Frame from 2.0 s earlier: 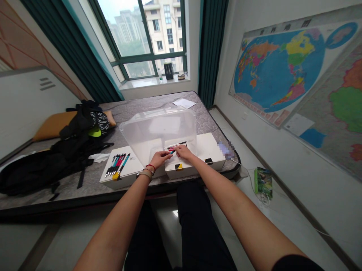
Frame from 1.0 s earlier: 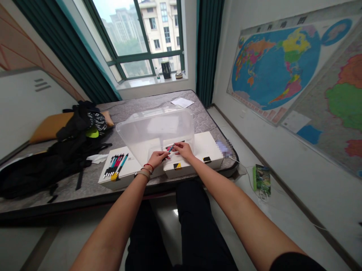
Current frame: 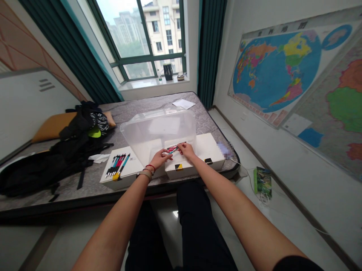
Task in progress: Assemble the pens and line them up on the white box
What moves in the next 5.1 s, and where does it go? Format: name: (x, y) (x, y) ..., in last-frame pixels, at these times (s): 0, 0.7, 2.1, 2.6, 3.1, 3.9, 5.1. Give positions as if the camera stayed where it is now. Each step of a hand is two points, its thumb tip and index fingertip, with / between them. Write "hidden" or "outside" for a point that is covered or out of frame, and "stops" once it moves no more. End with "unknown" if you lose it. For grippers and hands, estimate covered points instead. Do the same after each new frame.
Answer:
left hand: (172, 154)/(171, 154) (171, 153)/(172, 156) (163, 150)/(155, 145) (169, 154)/(168, 152) (169, 152)/(170, 152) (169, 152)/(170, 155) (172, 153)/(172, 150)
right hand: (177, 144)/(178, 147) (177, 145)/(177, 147) (173, 148)/(175, 148) (174, 148)/(174, 147) (172, 149)/(174, 149) (171, 149)/(171, 152) (172, 148)/(174, 151)

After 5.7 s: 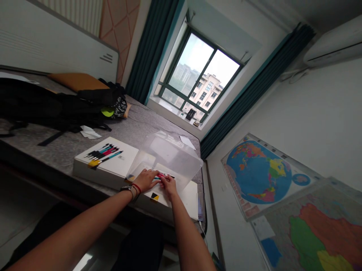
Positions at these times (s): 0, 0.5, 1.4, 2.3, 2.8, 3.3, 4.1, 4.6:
left hand: (160, 180)/(159, 176) (159, 179)/(158, 179) (158, 179)/(157, 178) (157, 178)/(157, 176) (158, 176)/(157, 174) (155, 169)/(151, 171) (149, 170)/(147, 173) (154, 165)/(155, 168)
right hand: (162, 177)/(163, 179) (162, 176)/(162, 180) (164, 177)/(166, 176) (165, 177)/(165, 176) (170, 175)/(169, 177) stops

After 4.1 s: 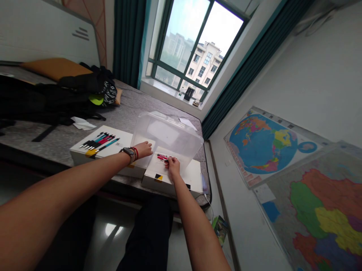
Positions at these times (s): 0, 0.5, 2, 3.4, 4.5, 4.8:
teal pen with black grip: hidden hidden (149, 148) (151, 148) (160, 148) (157, 147)
left hand: (149, 153)/(147, 156) (153, 148)/(154, 150) (151, 148)/(152, 148) (152, 151)/(154, 150) (162, 150)/(162, 148) (161, 149)/(158, 147)
right hand: (169, 156)/(168, 159) (169, 156)/(168, 159) (162, 159)/(161, 158) (157, 144)/(158, 149) (158, 154)/(158, 152) (157, 154)/(160, 149)

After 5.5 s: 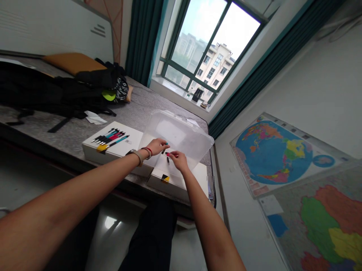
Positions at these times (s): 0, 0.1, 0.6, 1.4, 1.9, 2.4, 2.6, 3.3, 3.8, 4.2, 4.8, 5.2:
teal pen with black grip: (165, 148) (161, 146) (160, 149) (157, 154) (159, 153) (161, 146) (162, 146) (161, 150) (161, 150) (160, 149) (163, 150) (171, 150)
left hand: (169, 147)/(165, 149) (165, 148)/(163, 149) (158, 157)/(162, 155) (156, 154)/(157, 153) (160, 154)/(159, 153) (165, 146)/(162, 147) (166, 146)/(163, 147) (164, 148)/(161, 148) (165, 148)/(161, 149) (163, 147)/(160, 148) (167, 148)/(163, 148) (162, 145)/(161, 149)
right hand: (170, 155)/(169, 155) (176, 156)/(175, 155) (166, 156)/(165, 155) (174, 157)/(171, 157) (165, 152)/(163, 151) (171, 145)/(172, 145) (166, 154)/(166, 156) (162, 156)/(163, 158) (163, 156)/(163, 159) (163, 157)/(165, 159) (163, 157)/(165, 154) (174, 151)/(174, 151)

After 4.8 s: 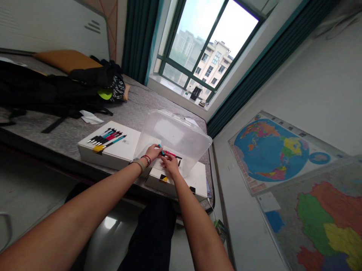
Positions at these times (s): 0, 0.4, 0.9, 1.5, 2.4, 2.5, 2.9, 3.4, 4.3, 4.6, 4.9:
teal pen with black grip: (161, 150) (170, 150) (177, 141) (175, 153) (169, 150) (166, 153) (164, 154) (152, 145) (149, 147) (148, 146) (152, 147)
left hand: (165, 148)/(162, 147) (161, 145)/(160, 149) (164, 149)/(161, 150) (164, 152)/(163, 152) (168, 156)/(167, 150) (167, 157)/(168, 153) (165, 154)/(166, 152) (158, 146)/(157, 146) (149, 151)/(152, 150) (149, 150)/(151, 149) (152, 151)/(153, 151)
right hand: (161, 157)/(163, 154) (173, 150)/(173, 151) (180, 138)/(180, 138) (175, 147)/(175, 148) (171, 150)/(173, 148) (167, 153)/(169, 150) (167, 155)/(165, 153) (170, 155)/(167, 154) (158, 149)/(155, 149) (159, 148)/(156, 147) (167, 139)/(165, 139)

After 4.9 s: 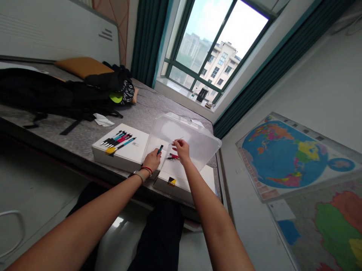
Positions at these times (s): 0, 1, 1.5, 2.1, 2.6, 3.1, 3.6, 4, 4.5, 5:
teal pen with black grip: (160, 150) (168, 147) (170, 148) (165, 150) (162, 150) (161, 148) (160, 149) (161, 150) (163, 150) hidden
left hand: (160, 153)/(161, 154) (175, 150)/(173, 153) (176, 153)/(175, 155) (172, 155)/(168, 153) (170, 154)/(167, 153) (171, 153)/(169, 153) (168, 150)/(170, 153) (168, 151)/(172, 152) (170, 155)/(173, 157) (174, 150)/(175, 158)
right hand: (175, 141)/(174, 141) (172, 154)/(170, 158) (171, 157)/(171, 157) (170, 157)/(171, 159) (172, 155)/(170, 162) (171, 157)/(170, 154) (169, 156)/(168, 157) (169, 156)/(168, 155) (169, 156)/(169, 152) (170, 153)/(168, 152)

